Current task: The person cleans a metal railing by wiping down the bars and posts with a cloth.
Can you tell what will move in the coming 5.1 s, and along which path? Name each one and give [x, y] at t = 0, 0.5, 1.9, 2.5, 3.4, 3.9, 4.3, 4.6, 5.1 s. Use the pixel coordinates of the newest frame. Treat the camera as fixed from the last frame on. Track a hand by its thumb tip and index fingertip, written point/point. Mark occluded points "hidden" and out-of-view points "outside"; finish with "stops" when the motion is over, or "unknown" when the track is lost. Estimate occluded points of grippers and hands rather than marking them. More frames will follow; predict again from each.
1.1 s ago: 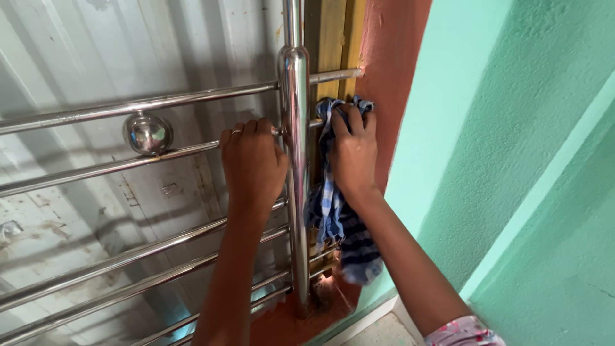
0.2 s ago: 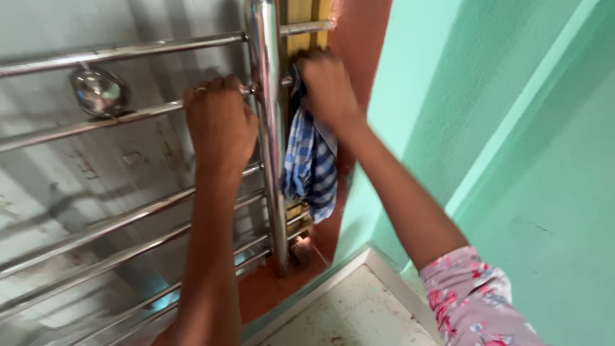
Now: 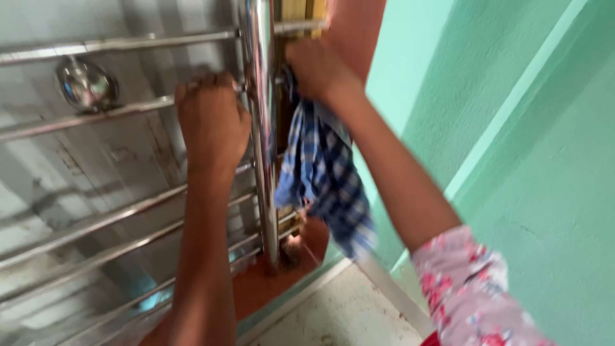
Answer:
blue and white checked cloth: [320, 163] [304, 154] [292, 160] [289, 158] [304, 131] [303, 124] [294, 131] [295, 129] [290, 140]
left hand: [232, 99]/[231, 90] [231, 107]/[229, 94] [230, 105]/[226, 98] [229, 106]/[225, 95] [225, 92]/[223, 81] [211, 25]/[199, 60] [212, 23]/[200, 62] stops
right hand: [309, 82]/[299, 73] [306, 89]/[295, 62] [292, 136]/[280, 107] [293, 119]/[276, 78] [324, 84]/[305, 44] [304, 64]/[287, 26] [291, 68]/[268, 21] [302, 58]/[281, 8] [295, 92]/[265, 43]

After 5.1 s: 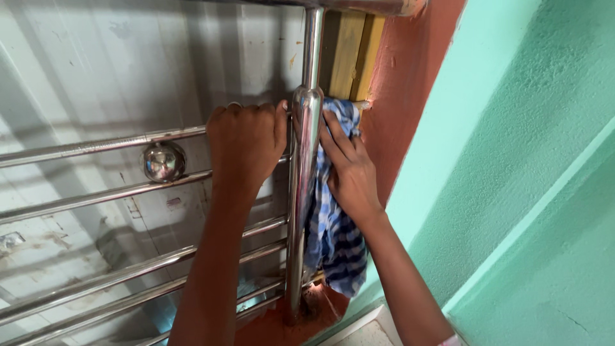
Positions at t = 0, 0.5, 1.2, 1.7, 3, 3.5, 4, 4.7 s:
blue and white checked cloth: [332, 207] [336, 204] [340, 196] [335, 197] [331, 201] [337, 206] [339, 208] [300, 191]
left hand: [284, 104]/[266, 133] [283, 104]/[264, 136] [286, 107]/[268, 135] [285, 105]/[266, 136] [284, 106]/[264, 137] [284, 105]/[262, 136] [282, 103]/[263, 133] [272, 120]/[268, 125]
right hand: [341, 162]/[322, 123] [331, 135]/[321, 122] [353, 133]/[340, 101] [351, 134]/[341, 101] [355, 150]/[367, 104] [355, 160]/[364, 111] [344, 159]/[345, 105] [303, 91]/[338, 66]

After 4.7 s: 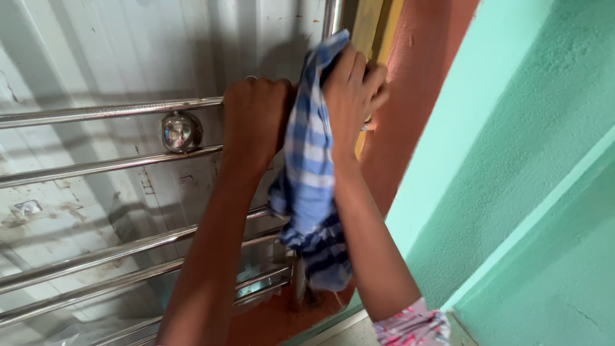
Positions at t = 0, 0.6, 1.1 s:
blue and white checked cloth: [309, 168] [292, 216] [298, 173]
left hand: [282, 97]/[279, 102] [294, 89]/[278, 109] [291, 92]/[279, 112]
right hand: [315, 67]/[350, 40] [305, 180]/[314, 155] [301, 75]/[354, 49]

